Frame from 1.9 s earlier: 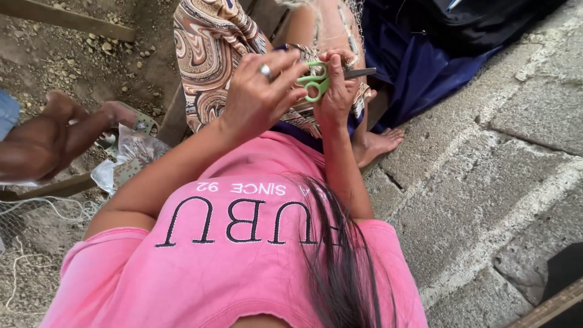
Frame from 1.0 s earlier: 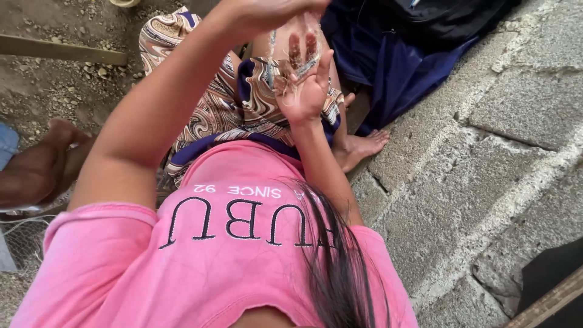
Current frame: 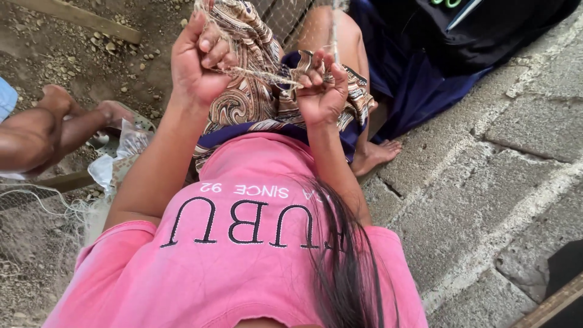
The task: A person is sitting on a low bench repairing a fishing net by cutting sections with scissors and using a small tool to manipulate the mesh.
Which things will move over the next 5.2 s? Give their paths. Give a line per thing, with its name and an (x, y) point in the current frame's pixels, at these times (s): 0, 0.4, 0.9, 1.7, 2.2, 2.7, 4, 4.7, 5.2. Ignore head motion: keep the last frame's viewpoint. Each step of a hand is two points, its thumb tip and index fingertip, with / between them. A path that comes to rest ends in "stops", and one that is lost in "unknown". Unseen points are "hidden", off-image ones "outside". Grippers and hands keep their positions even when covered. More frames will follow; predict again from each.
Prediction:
fishing net with weighted edge: (278, 46) (255, 51) (265, 48) (270, 60) (286, 63) (285, 66) (269, 16) outside (269, 14)
blue netting needle: (464, 14) (464, 14) (464, 14) (464, 14) hidden hidden (530, 2) (404, 25) (264, 52)
left hand: (201, 13)/(199, 41) (180, 28)/(186, 20) (161, 26)/(164, 20) (188, 31)/(189, 11) (235, 49)/(230, 11) (232, 54)/(217, 37) (229, 34)/(219, 26) outside outside
right hand: (331, 66)/(330, 57) (324, 63)/(299, 48) (354, 69)/(352, 67) (355, 90)/(353, 82) (330, 108)/(335, 108) (334, 89)/(337, 98) outside (262, 3)/outside (252, 68)/(259, 64)

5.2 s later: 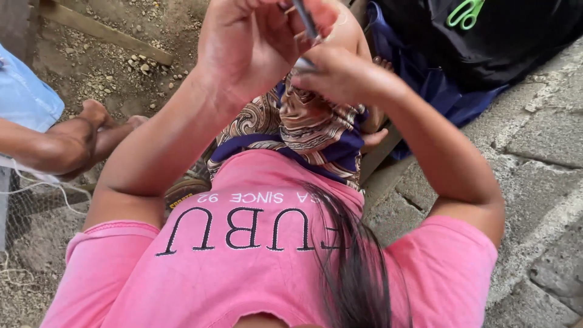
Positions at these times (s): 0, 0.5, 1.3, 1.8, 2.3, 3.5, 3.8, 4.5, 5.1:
fishing net with weighted edge: (317, 32) (367, 26) (339, 69) (335, 64) (337, 53) (339, 57) (337, 53) (342, 53) (336, 56)
blue netting needle: (306, 65) (345, 82) (389, 100) (379, 95) (429, 54) (329, 98) (322, 111) (329, 128) (213, 20)
left hand: (278, 0)/outside outside (287, 73)/(279, 65) (287, 63)/(297, 40) (290, 62)/(306, 44) (318, 88)/(330, 89) (321, 96)/(326, 101) (329, 119)/(326, 124) (224, 54)/(236, 30)
right hand: (293, 79)/(297, 77) (350, 15)/(368, 21) (375, 115)/(376, 120) (365, 103)/(370, 106) (412, 74)/(409, 67) (382, 72)/(383, 77) (380, 80)/(343, 74) (361, 66)/(360, 70) (360, 69)/(356, 73)

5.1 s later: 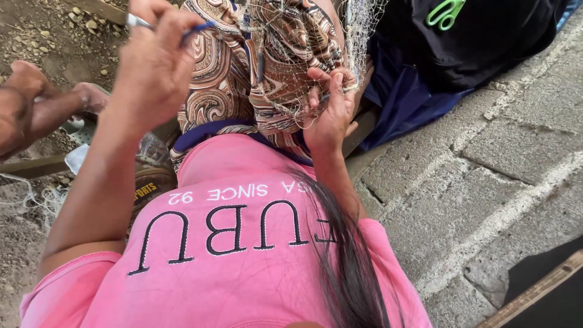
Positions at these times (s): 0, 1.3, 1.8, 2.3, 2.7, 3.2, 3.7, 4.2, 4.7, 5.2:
fishing net with weighted edge: (314, 59) (302, 50) (302, 47) (298, 46) (295, 61) (294, 63) (296, 52) (301, 49) (294, 53) (287, 51)
blue netting needle: (169, 27) (281, 70) (296, 80) (336, 130) (368, 188) (393, 208) (397, 209) (416, 245) (412, 274) (395, 201)
left hand: (185, 52)/(200, 25) (273, 70)/(281, 61) (284, 83)/(289, 75) (343, 135)/(342, 117) (363, 176)/(365, 175) (386, 205)/(405, 195) (388, 207)/(404, 198) (407, 244)/(426, 239) (400, 268)/(413, 264) (370, 194)/(393, 185)
right hand: (339, 76)/(334, 80) (321, 76)/(316, 77) (303, 94)/(303, 78) (299, 91)/(308, 90) (297, 90)/(302, 87) (294, 91)/(296, 84) (298, 88)/(299, 80) (306, 79)/(305, 74) (299, 80)/(301, 79) (291, 76)/(290, 69)

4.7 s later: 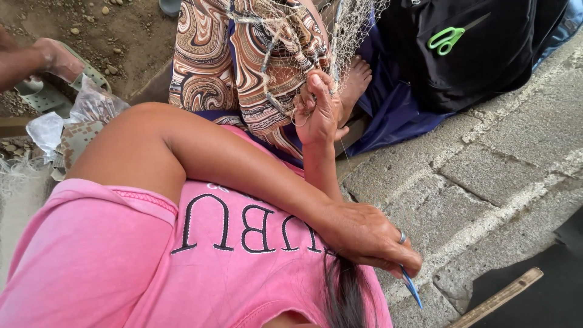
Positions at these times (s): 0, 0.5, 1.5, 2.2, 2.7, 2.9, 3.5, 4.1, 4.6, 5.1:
fishing net with weighted edge: (312, 51) (308, 48) (306, 44) (312, 72) (302, 47) (298, 45) (295, 49) (307, 58) (310, 49) (310, 22)
blue netting needle: (408, 282) (401, 213) (298, 75) (334, 58) (269, 124) (281, 210) (197, 146) (280, 84) (295, 77) (339, 86)
left hand: (399, 276)/(408, 273) (378, 204)/(400, 197) (288, 78)/(291, 70) (329, 54)/(347, 53) (295, 144)/(299, 152) (273, 214)/(288, 210) (188, 151)/(205, 134) (270, 84)/(276, 79) (284, 78)/(293, 69) (344, 87)/(347, 80)
right hand: (313, 79)/(314, 79) (309, 74)/(308, 67) (294, 82)/(297, 82) (301, 75)/(298, 76) (287, 81)/(287, 79) (282, 83)/(281, 80) (275, 84)/(278, 82) (296, 92)/(299, 93) (297, 86)/(302, 83) (306, 89)/(307, 87)

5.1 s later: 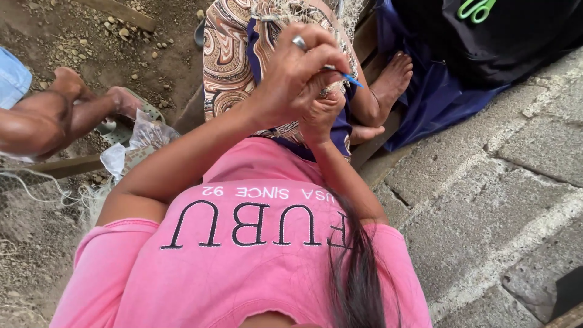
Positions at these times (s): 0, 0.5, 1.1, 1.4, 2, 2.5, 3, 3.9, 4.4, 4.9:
fishing net with weighted edge: (319, 23) (317, 45) (307, 45) (304, 45) (310, 52) (317, 57) (321, 55) (324, 39) (314, 55) (308, 52)
blue netting needle: (339, 74) (284, 66) (280, 138) (178, 120) (272, 166) (326, 153) (299, 82) (314, 75) (261, 65) (168, 48)
left hand: (343, 74)/(346, 66) (275, 59)/(284, 62) (295, 170)/(308, 175) (180, 124)/(197, 116) (254, 167)/(284, 159) (291, 149)/(328, 130) (280, 84)/(293, 76) (318, 77)/(321, 68) unknown
right hand: (325, 88)/(326, 86) (311, 76)/(315, 78) (293, 81)/(297, 80) (291, 79)/(298, 78) (306, 76)/(303, 75) (327, 78)/(317, 77) (327, 77)/(316, 76) (314, 85)/(311, 73) (306, 92)/(306, 78) (298, 81)/(302, 82)

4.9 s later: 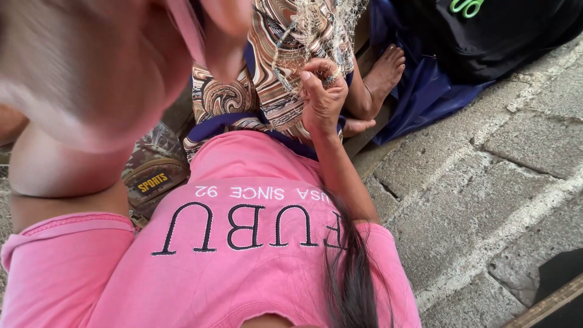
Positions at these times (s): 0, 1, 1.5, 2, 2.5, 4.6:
fishing net with weighted edge: (316, 41) (336, 45) (336, 45) (334, 42) (335, 42) (355, 50)
blue netting needle: (189, 23) (316, 71) (317, 77) (316, 74) (316, 78) (136, 27)
left hand: (265, 5)/(298, 16) (309, 75)/(312, 63) (309, 77)/(315, 72) (307, 76)/(310, 69) (306, 79)/(311, 73) outside
right hand: (304, 71)/(308, 73) (346, 74)/(334, 75) (344, 74)/(333, 75) (343, 74)/(333, 75) (342, 74)/(329, 75) (360, 81)/(352, 78)

